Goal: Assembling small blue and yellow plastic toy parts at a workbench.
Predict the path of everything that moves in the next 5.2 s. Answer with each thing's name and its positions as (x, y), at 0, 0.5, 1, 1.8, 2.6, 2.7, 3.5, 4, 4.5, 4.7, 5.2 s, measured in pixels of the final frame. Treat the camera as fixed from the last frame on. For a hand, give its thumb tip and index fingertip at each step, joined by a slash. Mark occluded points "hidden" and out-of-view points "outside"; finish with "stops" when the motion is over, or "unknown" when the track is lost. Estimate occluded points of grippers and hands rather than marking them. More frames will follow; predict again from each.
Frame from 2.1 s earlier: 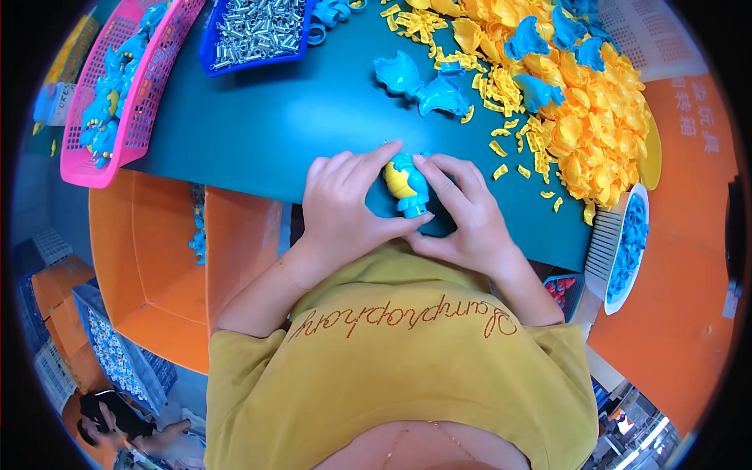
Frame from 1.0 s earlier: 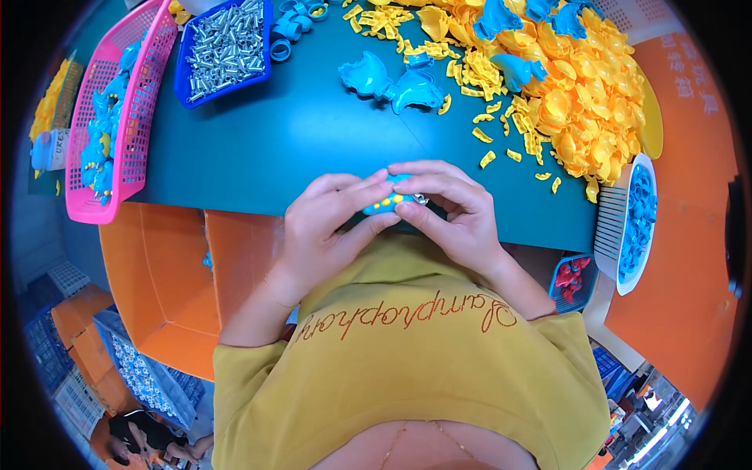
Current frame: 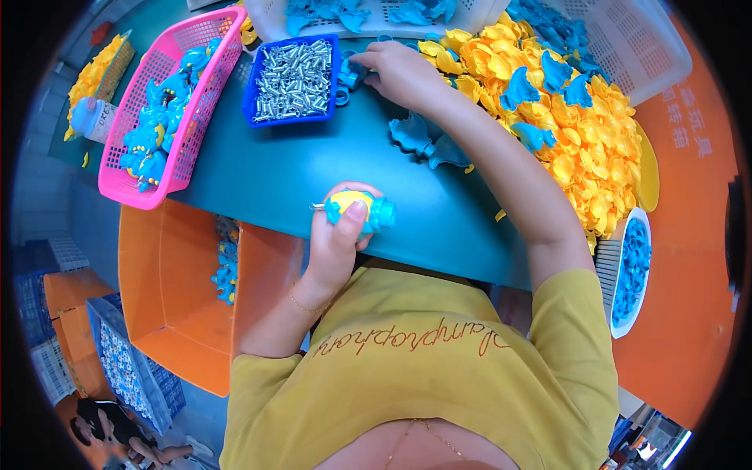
assembled blue and yellow toy: (358, 210) (348, 195) (362, 196) (108, 133) (149, 138) stops
blue ring cap: hidden (372, 76) (396, 195) hidden hidden hidden hidden hidden hidden hidden hidden
blue toy half shell: (409, 133) (409, 133) (409, 133) (409, 133) (408, 134) (402, 162) (384, 220) (390, 221) stops
small metal pin: hidden hidden hidden hidden hidden hidden (374, 116) (407, 150) (397, 195) stops
left hand: (359, 202)/(373, 199) (323, 176)/(357, 178) (341, 181)/(370, 184) (137, 122)/(106, 117) (402, 167)/(403, 139) (393, 185)/(395, 165) (391, 251)/(385, 234) (398, 256)/(380, 195) (395, 260)/(386, 195) stops
right hand: (363, 79)/(353, 63) (374, 87)/(374, 69) (400, 215)/(399, 186) (430, 209)/(429, 198) (306, 105)/(279, 92) (302, 111)/(273, 101) (377, 121)/(370, 116) (413, 158)/(403, 148) (409, 199)/(398, 191) stops

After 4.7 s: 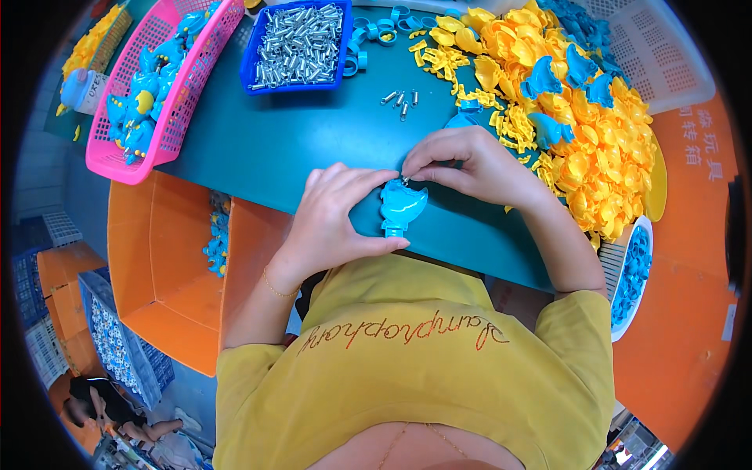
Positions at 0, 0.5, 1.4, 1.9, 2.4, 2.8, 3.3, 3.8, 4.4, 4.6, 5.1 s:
blue toy half shell: (401, 207) (401, 206) (401, 208) (397, 198) (397, 201) (396, 200) (396, 199) (395, 200) (395, 199) (346, 170) (229, 135)
blue toy half shell: (461, 121) (461, 121) (461, 121) (461, 121) (461, 121) (461, 121) (461, 121) (461, 121) (461, 121) (472, 143) (431, 203)
small metal pin: (405, 180) (402, 178) (397, 170) (389, 161) hidden hidden hidden hidden hidden hidden (215, 125)
yellow toy teeth strip: hidden hidden hidden (456, 78) (402, 179) (404, 178) (402, 178) (401, 180) (400, 177) (349, 149) (230, 120)
left hand: (397, 243)/(395, 176) (397, 244)/(395, 176) (397, 242)/(402, 180) (402, 234)/(394, 170) (400, 236)/(393, 168) (401, 236)/(394, 167) (400, 234)/(394, 166) (399, 236)/(393, 164) (399, 235)/(391, 165) (351, 203)/(330, 141) (331, 194)/(323, 142)
right hand: (419, 181)/(408, 172) (422, 177)/(411, 172) (478, 87)/(466, 78) (458, 91)/(441, 72) (413, 191)/(408, 177) (416, 190)/(414, 180) (419, 190)/(414, 181) (423, 196)/(410, 183) (427, 201)/(409, 185) (461, 169)/(451, 147) (453, 180)/(437, 191)

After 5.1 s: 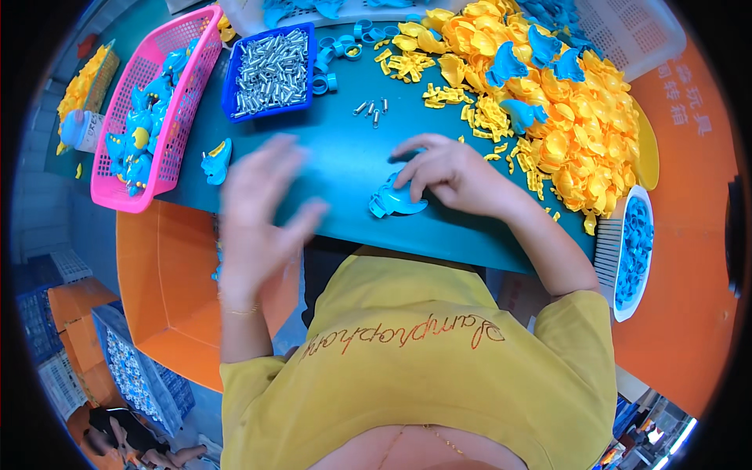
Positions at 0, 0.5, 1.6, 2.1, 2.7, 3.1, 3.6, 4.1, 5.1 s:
blue toy half shell: (396, 199) (399, 200) (405, 197) (406, 198) (407, 202) (411, 210) (410, 212) (409, 210) (255, 169)
small metal pin: (384, 105) (384, 111) (403, 169) (405, 170) (413, 172) (409, 179) hidden hidden hidden
yellow toy teeth strip: hidden hidden hidden hidden (447, 196) (443, 197) (440, 189) (416, 191) (254, 151)
left hand: (315, 206)/(300, 159) (396, 226)/(390, 209) (402, 219)/(395, 211) (397, 219)/(392, 199) (400, 235)/(399, 182) (409, 245)/(406, 174) (412, 247)/(406, 180) (417, 247)/(405, 179) (270, 189)/(242, 152)
right hand: (431, 179)/(416, 191) (395, 117)/(388, 112) (415, 160)/(413, 146) (489, 203)/(487, 193) (460, 204)/(456, 184) (459, 210)/(457, 192) (452, 200)/(447, 189) (433, 200)/(425, 187) (441, 197)/(429, 179)

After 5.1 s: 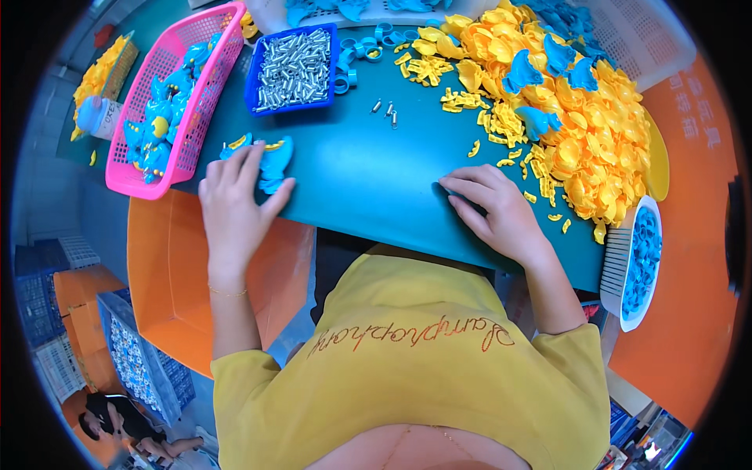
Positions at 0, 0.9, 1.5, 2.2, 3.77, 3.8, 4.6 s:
blue toy half shell: hidden (356, 9) (386, 46) (367, 209) (394, 209) (395, 208) (400, 202)
small metal pin: (394, 117) (394, 117) (394, 117) hidden hidden hidden (396, 173)
yellow toy teeth strip: (274, 145) hidden hidden (293, 142) stops
yellow toy teeth strip: hidden hidden hidden hidden (469, 144) (469, 144) (407, 182)
left hand: (288, 183)/(262, 144) (346, 17)/(351, 2) (392, 45)/(381, 33) (387, 231)/(378, 197) (391, 243)/(393, 219) (391, 243)/(393, 219) (398, 236)/(393, 213)
right hand: (456, 199)/(445, 181) (426, 169)/(422, 162) (460, 187)/(458, 177) (362, 94)/(355, 89) (406, 201)/(387, 177) (406, 203)/(389, 176) (420, 193)/(416, 182)

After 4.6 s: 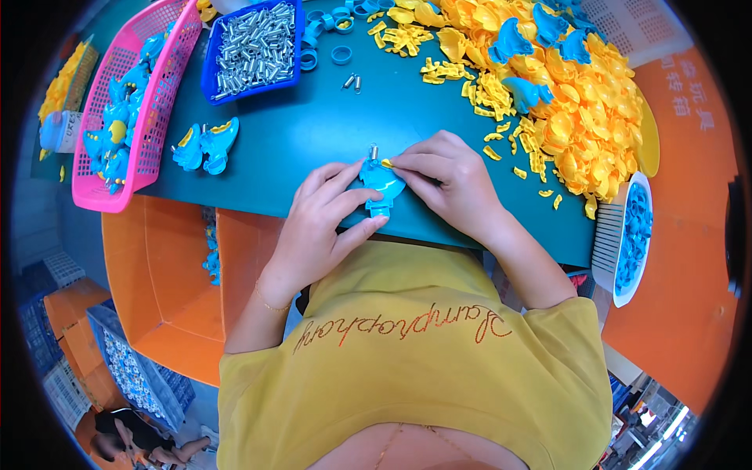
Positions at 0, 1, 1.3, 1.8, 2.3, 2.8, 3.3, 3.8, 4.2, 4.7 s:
blue toy half shell: (381, 186) (213, 147) stops
blue toy half shell: hidden hidden hidden outside (402, 192) (399, 196) (404, 190) (396, 186) (398, 186) (366, 192)
small metal pin: (357, 82) (357, 82) (357, 82) (357, 82) (357, 82) (357, 82) (356, 82) (388, 164) (385, 165) (356, 166)
yellow toy teeth strip: (387, 163) (219, 126) stops
yellow toy teeth strip: (491, 153) (484, 151) (459, 159) (458, 152) (414, 172) (403, 177) (409, 178) (401, 175) (402, 175) (371, 180)
left hand: (381, 222)/(373, 198) (247, 158)/(231, 134) (323, 9)/outside outside (404, 217)/(407, 202) (407, 220)/(410, 201) (399, 219)/(406, 202) (384, 213)/(393, 200) (387, 215)/(393, 201) (361, 216)/(362, 204)
right hand: (402, 174)/(397, 162) (493, 161)/(495, 152) (465, 169)/(467, 159) (466, 162)/(463, 152) (425, 181)/(419, 170) (430, 203)/(413, 185) (356, 90)/(368, 80) (399, 165)/(391, 158) (404, 165)/(388, 159) (328, 127)/(329, 110)

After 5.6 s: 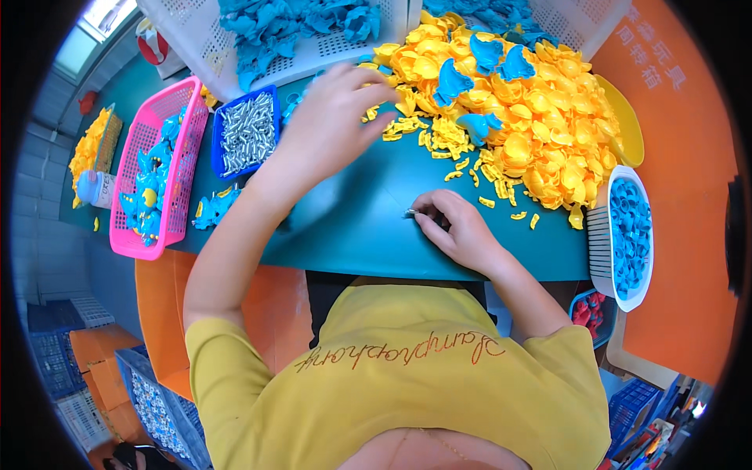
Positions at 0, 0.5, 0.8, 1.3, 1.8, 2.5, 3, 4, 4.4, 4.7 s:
blue toy half shell: hidden (360, 18) (365, 22) (372, 144) (382, 192) (364, 200) (393, 233) (396, 231) (396, 231) (388, 231)
blue toy half shell: hidden hidden hidden hidden (383, 162) (376, 123) stops
small metal pin: (410, 213) (411, 207) (408, 210) (425, 201) (424, 201) (423, 201) (397, 218) (382, 210) (385, 207) (377, 207)
left hand: (388, 123)/(389, 100) (362, 38)/(355, 3) (365, 30)/(362, 8) (387, 150)/(387, 126) (384, 181)/(372, 150) (387, 212)/(374, 184) (385, 262)/(389, 245) (390, 258)/(387, 247) stops
right hand: (420, 218)/(414, 208) (417, 213)/(413, 204) (413, 216)/(410, 208) (427, 208)/(426, 200) (400, 234)/(393, 225) (433, 204)/(430, 193) (410, 212)/(404, 213) (385, 205)/(392, 211) (404, 200)/(405, 188) (454, 182)/(452, 172)

